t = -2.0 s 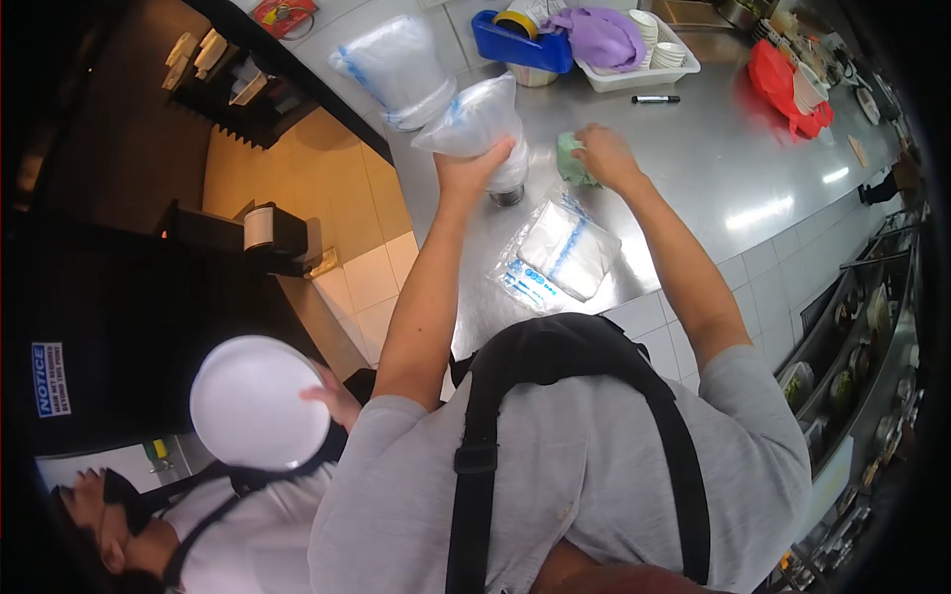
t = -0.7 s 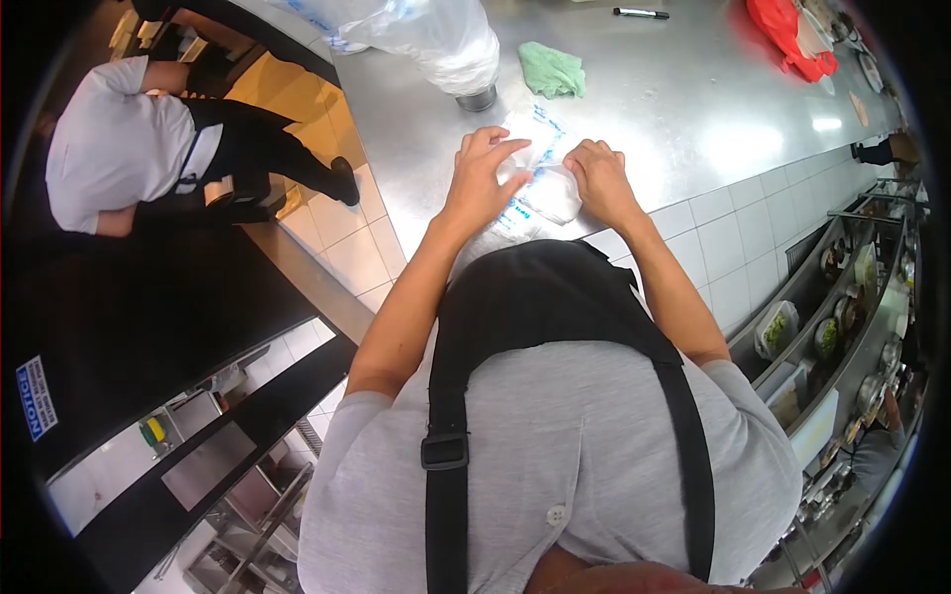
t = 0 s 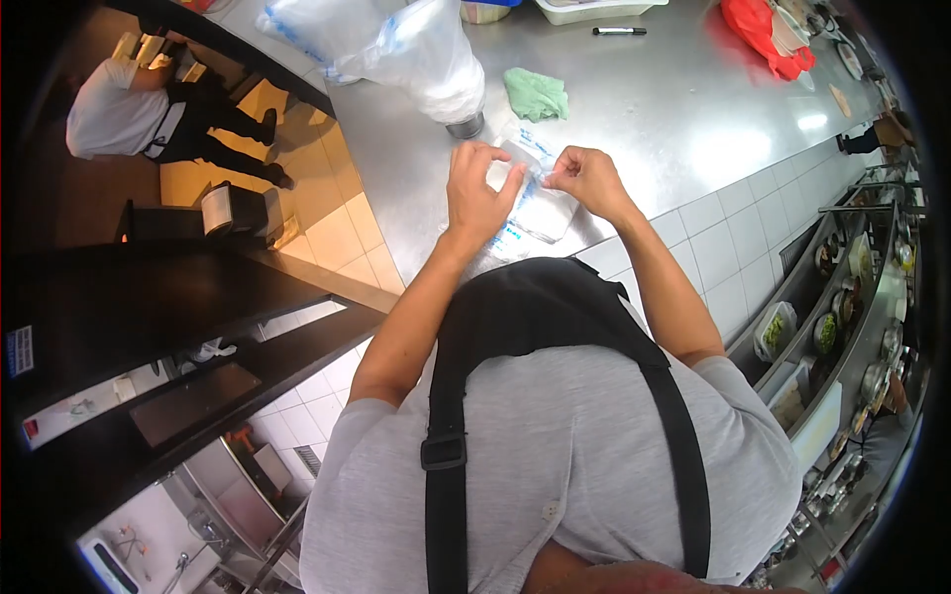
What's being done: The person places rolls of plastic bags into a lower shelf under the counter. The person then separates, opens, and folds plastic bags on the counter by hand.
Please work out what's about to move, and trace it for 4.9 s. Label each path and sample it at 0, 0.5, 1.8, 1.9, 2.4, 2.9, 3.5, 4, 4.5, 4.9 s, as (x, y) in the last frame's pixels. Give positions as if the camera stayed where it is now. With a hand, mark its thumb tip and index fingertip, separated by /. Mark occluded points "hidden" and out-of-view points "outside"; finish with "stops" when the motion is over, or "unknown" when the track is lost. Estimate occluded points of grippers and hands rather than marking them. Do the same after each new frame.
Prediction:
clear plastic bag with blue print: (529, 166) (546, 173) (565, 120) (568, 137) (559, 175) (577, 174) (510, 148) (427, 61) (398, 6) (404, 43)
left hand: (521, 169)/(509, 153) (534, 187)/(520, 189) (537, 96)/(496, 11) (533, 102)/(519, 33) (495, 123)/(497, 105) (485, 129)/(483, 139) (426, 136)/(433, 162) (367, 48)/(378, 54) (409, 34)/(391, 24) (446, 57)/(373, 32)
right hand: (551, 180)/(557, 178) (563, 158)/(568, 158) (588, 57)/(569, 54) (577, 53)/(560, 53) (541, 61)/(536, 68) (537, 82)/(540, 101) (489, 68)/(490, 84) (440, 8)/(439, 12) (433, 70)/(423, 41) (448, 118)/(462, 56)

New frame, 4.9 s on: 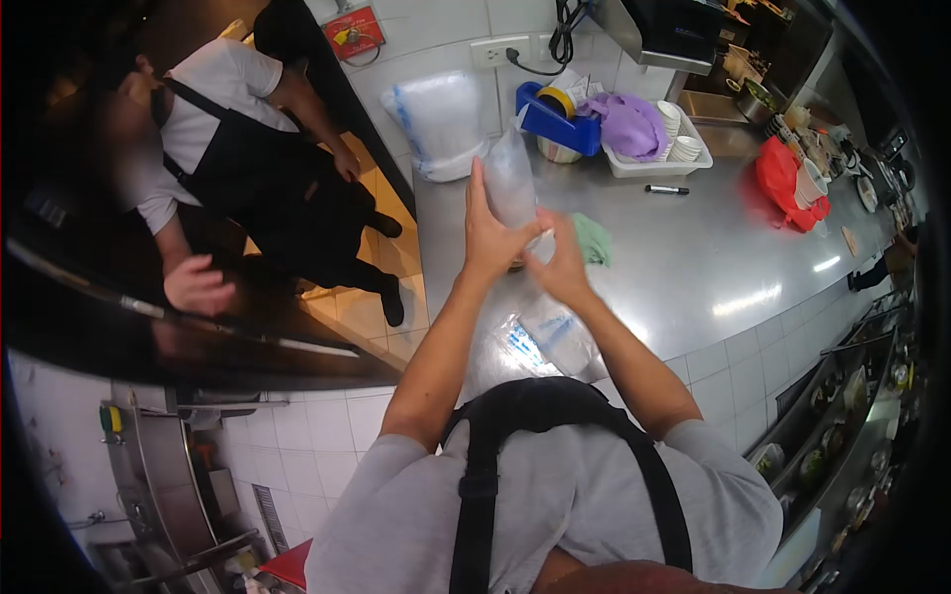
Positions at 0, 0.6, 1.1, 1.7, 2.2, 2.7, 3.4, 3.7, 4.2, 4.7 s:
clear plastic bag with blue print: (510, 186) (521, 188) (525, 200) (524, 208) (536, 186) stops
clear plastic bag with blue print: hidden hidden hidden hidden hidden (557, 329) (602, 287) (626, 279) (600, 299) (559, 294)
left hand: (539, 209)/(485, 164) (517, 184)/(508, 167) (549, 220)/(527, 203) (538, 242)/(514, 204) (526, 244)/(498, 214) (537, 325)/(548, 302) (595, 263)/(590, 253) (607, 224)/(601, 223) (569, 226)/(568, 246) (512, 221)/(533, 241)
right hand: (519, 255)/(545, 205) (533, 173)/(528, 151) (508, 253)/(518, 228) (580, 251)/(591, 241) (602, 275)/(601, 266) (580, 332)/(579, 331) (635, 264)/(632, 257) (655, 223)/(649, 224) (628, 224)/(622, 232) (598, 233)/(601, 240)

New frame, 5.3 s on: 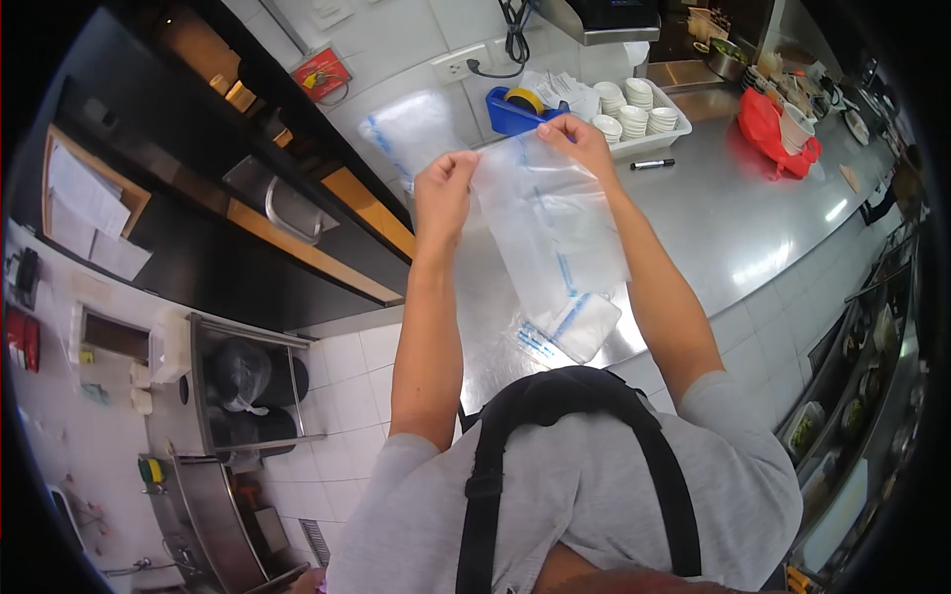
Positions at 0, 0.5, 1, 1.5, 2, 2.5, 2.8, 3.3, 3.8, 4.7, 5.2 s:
clear plastic bag with blue print: (550, 220) (514, 187) (492, 183) (480, 185) (485, 172) (487, 187) (495, 185) stops
clear plastic bag with blue print: hidden hidden hidden hidden hidden hidden hidden hidden (568, 320) (574, 304) (584, 304)
left hand: (470, 154)/(481, 160) (460, 194)/(458, 177) (481, 198)/(469, 181) (504, 217)/(484, 191) (511, 179)/(472, 153) (516, 206)/(483, 181) (528, 222)/(483, 188) (524, 298)/(516, 285) (552, 325)/(551, 300) (563, 277)/(553, 284) (565, 291)/(554, 278)
right hand: (538, 131)/(541, 137) (541, 175)/(534, 157) (503, 250)/(517, 205) (480, 208)/(482, 181) (480, 234)/(484, 185) (533, 235)/(538, 195) (568, 238)/(575, 236) (594, 316)/(594, 309) (593, 310)/(591, 309) (591, 295)/(595, 293) (607, 278)/(606, 277)

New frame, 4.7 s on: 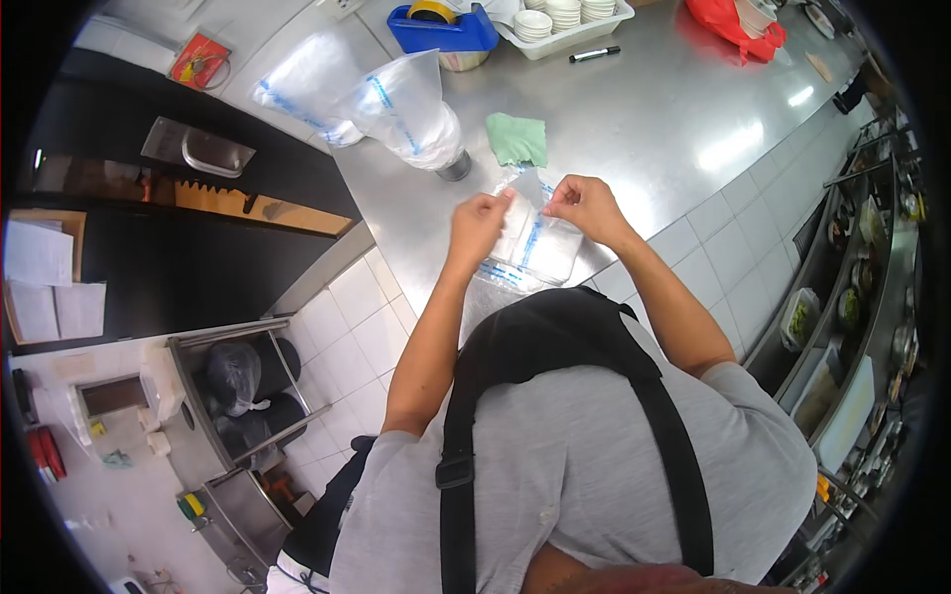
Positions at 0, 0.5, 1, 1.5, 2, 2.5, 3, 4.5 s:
clear plastic bag with blue print: (532, 223) (540, 222) (532, 219) (534, 218) (541, 221) (551, 209) (515, 168) (410, 112)
left hand: (512, 195)/(504, 204) (518, 212)/(501, 199) (507, 174)/(505, 171) (511, 182)/(510, 178) (530, 217)/(523, 205) (546, 232)/(546, 212) (444, 193)/(459, 180) (360, 127)/(363, 127)
right hand: (550, 209)/(554, 206) (565, 186)/(563, 186) (558, 207)/(561, 200) (564, 190)/(562, 183) (556, 202)/(563, 194) (568, 166)/(571, 166) (593, 79)/(584, 79) (426, 87)/(424, 95)

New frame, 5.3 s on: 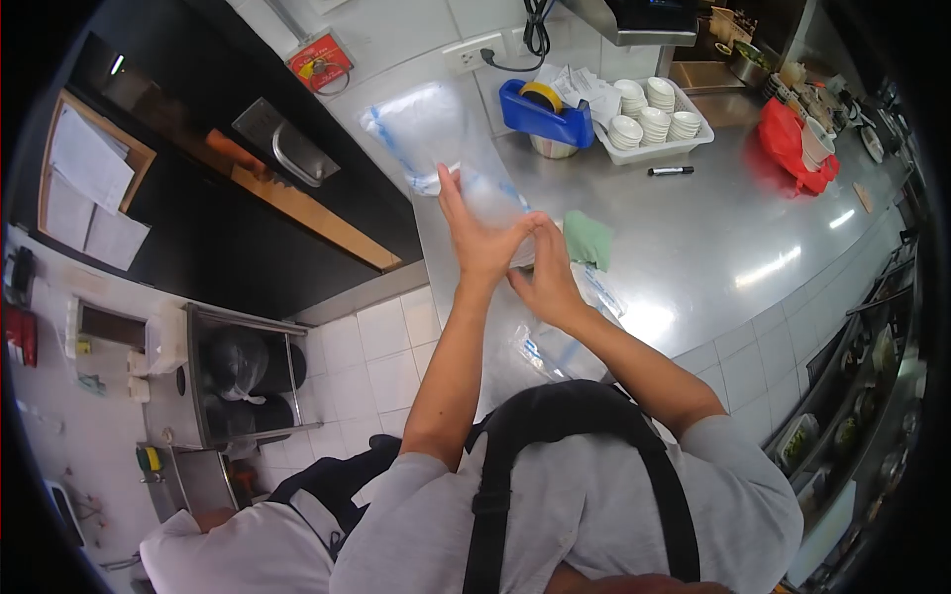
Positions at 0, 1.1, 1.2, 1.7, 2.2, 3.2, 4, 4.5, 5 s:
clear plastic bag with blue print: (493, 205) (507, 212) (508, 213) (519, 205) stops
clear plastic bag with blue print: hidden hidden hidden hidden (565, 327) (621, 303) (595, 310) (580, 306) (541, 318)
left hand: (525, 205)/(458, 171) (507, 213)/(503, 216) (527, 227)/(515, 229) (542, 246)/(509, 210) (517, 318)/(516, 289) (588, 260)/(582, 263) (560, 253)/(566, 240) (567, 265)/(563, 284) (527, 267)/(532, 284)
right hand: (512, 269)/(532, 219) (510, 236)/(513, 209) (515, 247)/(523, 216) (610, 296)/(607, 289) (565, 356)/(580, 346) (648, 247)/(641, 251) (626, 245)/(619, 248) (614, 247)/(609, 266) (576, 274)/(568, 283)

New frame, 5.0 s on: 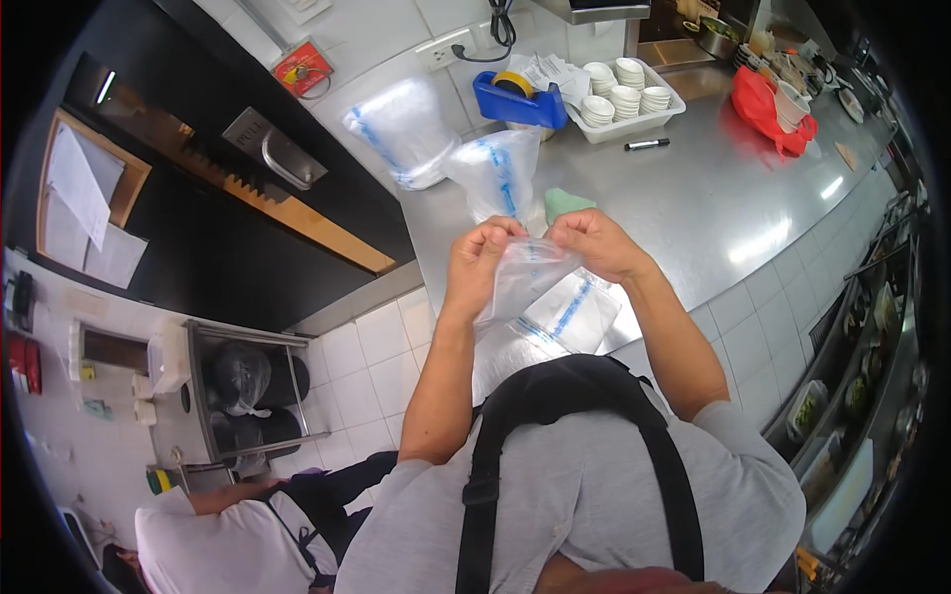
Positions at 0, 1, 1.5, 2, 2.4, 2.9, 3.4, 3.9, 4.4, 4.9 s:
clear plastic bag with blue print: (523, 278) (521, 273) (540, 281) (501, 215) (457, 196) (455, 179) (441, 171) (451, 182) (456, 169) (470, 174)
left hand: (502, 226)/(510, 245) (502, 232)/(507, 239) (494, 250)/(497, 267) (439, 186)/(449, 184) (445, 190)/(442, 178) (480, 197)/(466, 181) (498, 195)/(463, 181) (480, 216)/(461, 186) (460, 167)/(455, 168) (504, 203)/(474, 178)
right hand: (552, 232)/(546, 243) (544, 216)/(539, 223) (565, 227)/(557, 234) (533, 141)/(529, 147) (507, 151)/(508, 158) (499, 197)/(487, 160) (511, 194)/(518, 168) (468, 201)/(464, 179) (469, 169)/(461, 165) (560, 215)/(575, 200)

